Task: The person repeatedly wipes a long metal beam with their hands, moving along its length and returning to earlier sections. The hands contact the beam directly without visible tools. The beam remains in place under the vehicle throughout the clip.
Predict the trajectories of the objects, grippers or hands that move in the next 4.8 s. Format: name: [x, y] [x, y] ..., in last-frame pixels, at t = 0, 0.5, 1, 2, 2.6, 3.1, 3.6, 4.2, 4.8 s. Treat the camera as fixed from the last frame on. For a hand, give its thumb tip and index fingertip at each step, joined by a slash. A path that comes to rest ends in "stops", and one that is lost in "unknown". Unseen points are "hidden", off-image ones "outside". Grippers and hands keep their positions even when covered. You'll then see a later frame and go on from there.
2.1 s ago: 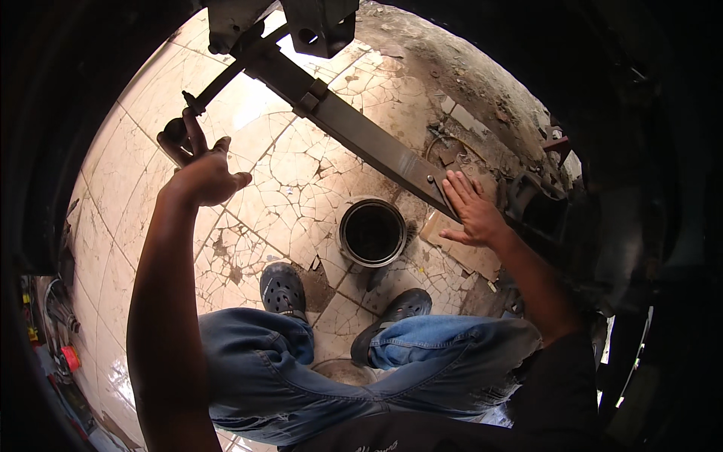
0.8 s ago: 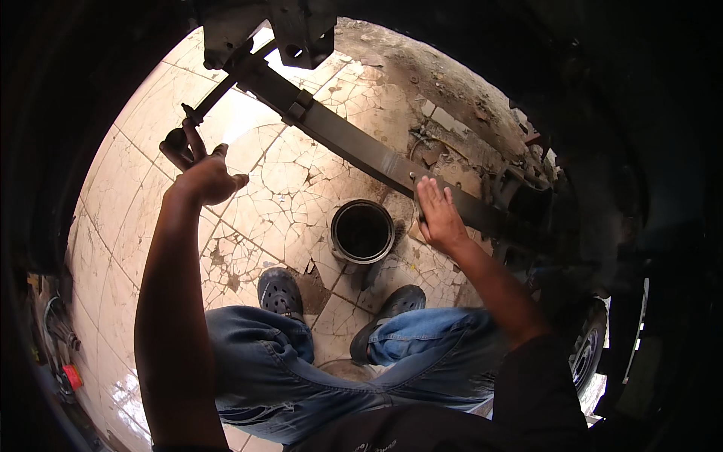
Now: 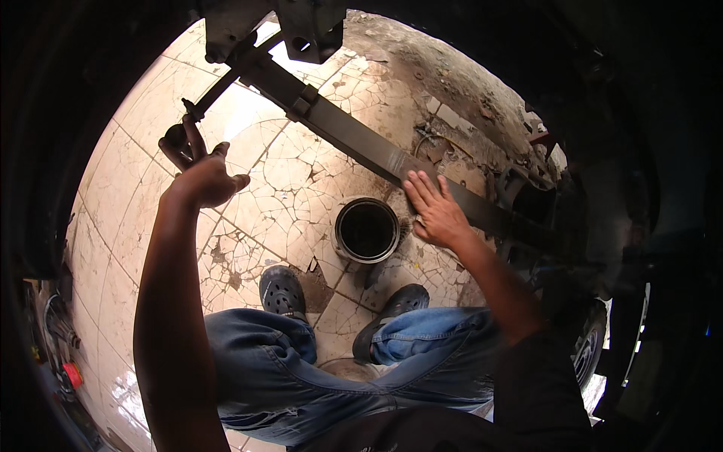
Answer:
small dark sandpaper piece: [420, 189] [414, 185] [408, 188] hidden [430, 194] [427, 190] [429, 194] [435, 188] [437, 185]
left hand: [244, 179]/[214, 148] [244, 179]/[215, 143] [269, 195]/[255, 150] [283, 198]/[269, 173] [296, 174]/[294, 133] [292, 168]/[284, 113] [293, 148]/[291, 103] [298, 157]/[297, 107] [300, 154]/[296, 104]
right hand: [423, 224]/[416, 185] [412, 220]/[405, 183] [401, 220]/[400, 178] unknown

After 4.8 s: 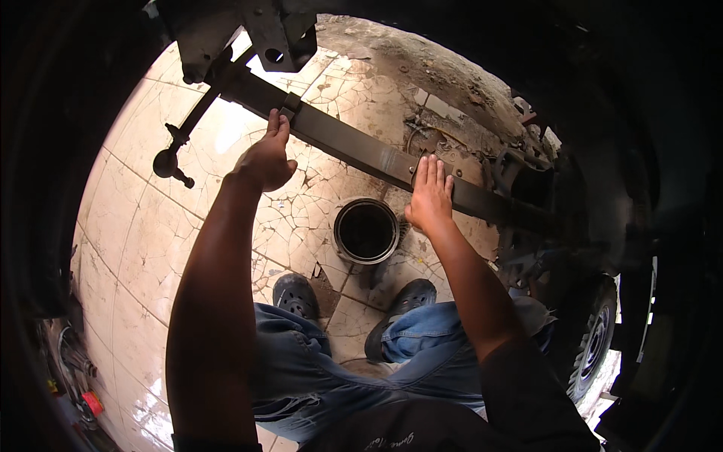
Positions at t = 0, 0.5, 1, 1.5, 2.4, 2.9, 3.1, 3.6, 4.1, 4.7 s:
small dark sandpaper piece: [429, 179] [428, 180] [428, 185] [430, 180] [410, 170] [409, 168] [404, 179] [397, 178] [404, 162] [397, 176]
right hand: [412, 203]/[427, 157] [411, 202]/[424, 164] [414, 213]/[425, 170] [415, 206]/[427, 164] [396, 201]/[407, 156] [396, 199]/[404, 155] [390, 210]/[397, 163] [387, 213]/[390, 166] [391, 196]/[395, 148] [388, 213]/[387, 162]

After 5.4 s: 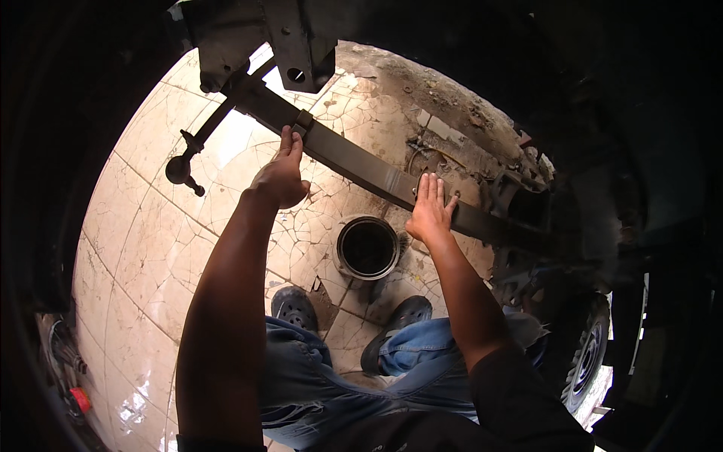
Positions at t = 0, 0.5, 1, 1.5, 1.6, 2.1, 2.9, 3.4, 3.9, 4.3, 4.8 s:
small dark sandpaper piece: [434, 195] [428, 198] [421, 208] [424, 198] [426, 198] [431, 209] [429, 201] [432, 198] [427, 207] stops
right hand: [413, 220]/[427, 176] [406, 225]/[425, 182] [403, 236]/[415, 194] [406, 221]/[418, 178] [407, 224]/[419, 182] [417, 231]/[428, 189] [410, 222]/[426, 184] [412, 220]/[430, 180] [405, 233]/[424, 191] [405, 231]/[422, 187] [410, 240]/[421, 196]

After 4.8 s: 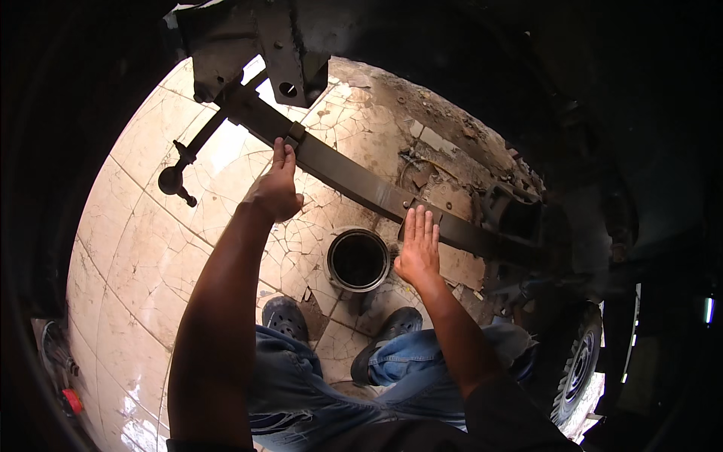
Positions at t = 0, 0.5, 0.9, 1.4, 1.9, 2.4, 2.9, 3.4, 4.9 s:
small dark sandpaper piece: [420, 223] [423, 215] [421, 213] [430, 211] [423, 211] [429, 215] [433, 213] [426, 218] hidden
right hand: [403, 252]/[415, 209] [405, 242]/[418, 199] [405, 236]/[417, 197] [408, 234]/[425, 193] [409, 237]/[420, 195] [411, 241]/[425, 200] [414, 237]/[429, 199] [403, 238]/[422, 203] [401, 230]/[410, 182]

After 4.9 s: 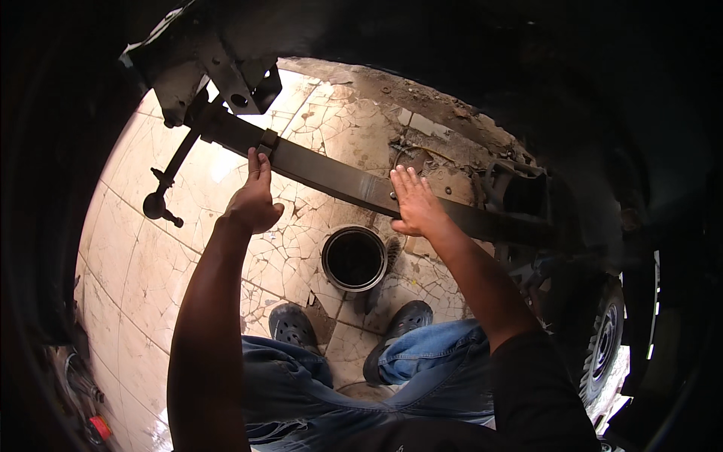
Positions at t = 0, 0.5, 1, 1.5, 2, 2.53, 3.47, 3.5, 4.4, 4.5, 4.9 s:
right hand: [394, 223]/[396, 171] [395, 242]/[402, 190] [387, 236]/[406, 189] [393, 219]/[416, 178] [383, 230]/[404, 192] [395, 222]/[410, 183] [388, 232]/[405, 184] [388, 234]/[404, 186] [393, 238]/[402, 193] [391, 236]/[401, 190] [386, 233]/[397, 190]

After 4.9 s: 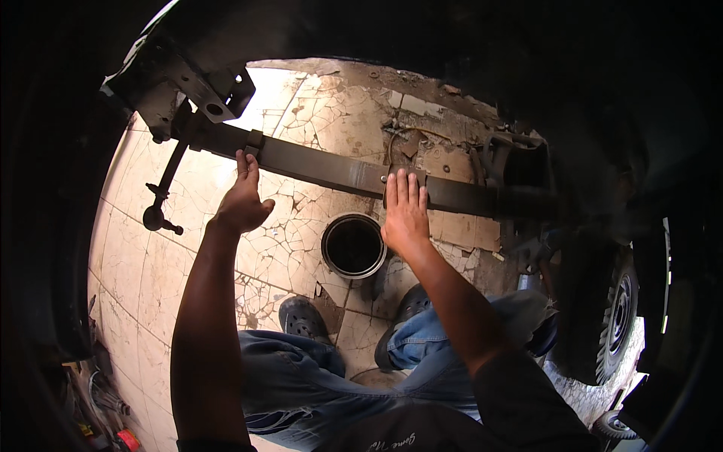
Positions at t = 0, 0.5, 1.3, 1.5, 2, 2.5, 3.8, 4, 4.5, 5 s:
small dark sandpaper piece: [406, 188] [414, 180] [416, 182] [416, 183] [410, 186] [417, 177] [410, 185] [410, 189] [414, 185] [414, 182]
right hand: [389, 218]/[395, 174] [398, 209]/[405, 163] unknown

